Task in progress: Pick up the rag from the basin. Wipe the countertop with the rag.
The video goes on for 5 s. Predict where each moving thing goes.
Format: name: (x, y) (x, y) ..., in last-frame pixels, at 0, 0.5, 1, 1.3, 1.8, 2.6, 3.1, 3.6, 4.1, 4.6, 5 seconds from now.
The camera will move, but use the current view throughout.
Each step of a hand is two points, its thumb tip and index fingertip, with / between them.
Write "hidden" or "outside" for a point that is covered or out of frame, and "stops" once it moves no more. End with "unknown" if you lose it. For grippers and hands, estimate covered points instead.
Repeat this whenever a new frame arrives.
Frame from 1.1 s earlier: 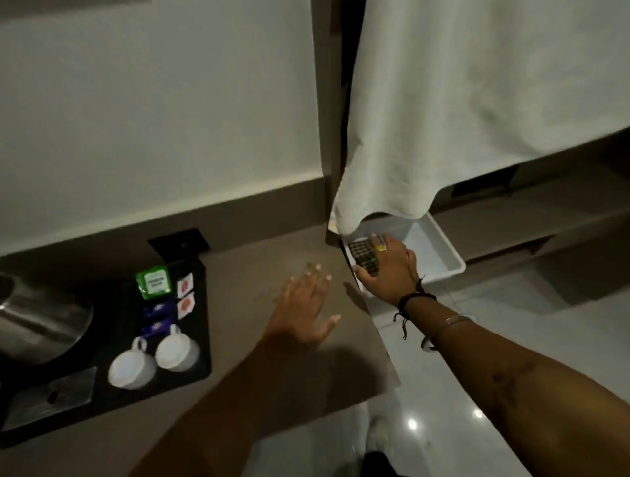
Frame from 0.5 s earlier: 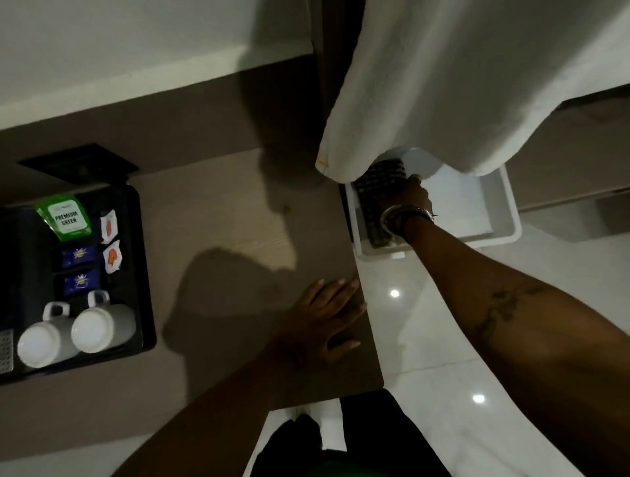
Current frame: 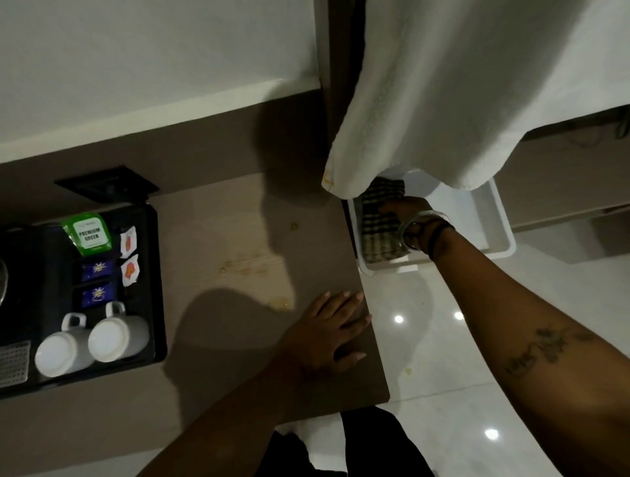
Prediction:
checkered rag: (382, 218) (287, 299) (275, 304) (279, 331) (241, 273) (251, 311) (200, 306) (213, 241) (243, 223) (326, 286) (325, 340)
left hand: (360, 352)/(364, 315) (242, 412)/(259, 373) (192, 418)/(209, 379) (195, 420)/(215, 381) (195, 420)/(219, 385) (196, 418)/(220, 387) (194, 422)/(217, 388) (195, 420)/(219, 386) (198, 418)/(220, 385) (192, 422)/(215, 386) (190, 422)/(212, 388)
right hand: (383, 206)/(387, 209) (268, 323)/(295, 293) (254, 334)/(278, 284) (251, 364)/(271, 322) (207, 311)/(234, 271) (235, 332)/(243, 294) (185, 341)/(184, 310) (196, 275)/(206, 245) (213, 236)/(229, 210) (284, 287)/(311, 262) (299, 339)/(323, 309)

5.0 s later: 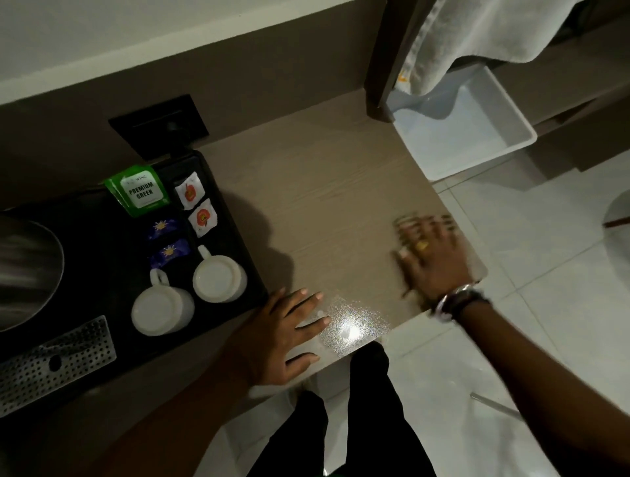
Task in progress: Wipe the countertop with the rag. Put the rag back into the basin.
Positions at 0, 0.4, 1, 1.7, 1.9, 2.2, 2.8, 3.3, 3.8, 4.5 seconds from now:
checkered rag: (424, 234) (377, 263) (418, 236) (356, 138) (269, 174) (366, 180) (312, 229) (313, 236) (363, 226) (436, 245)
left hand: (313, 352)/(323, 316) (313, 353)/(323, 316) (314, 352)/(324, 315) (317, 351)/(325, 313) (317, 351)/(327, 314) (317, 350)/(325, 313) (316, 353)/(326, 314) (313, 355)/(324, 325) (311, 354)/(322, 327) (344, 284)/(328, 258)
right hand: (402, 237)/(408, 213) (364, 278)/(366, 250) (390, 242)/(398, 215) (316, 152)/(331, 130) (255, 202)/(253, 169) (342, 190)/(344, 163) (314, 255)/(303, 226) (304, 273)/(290, 244) (335, 265)/(337, 231) (433, 271)/(438, 278)

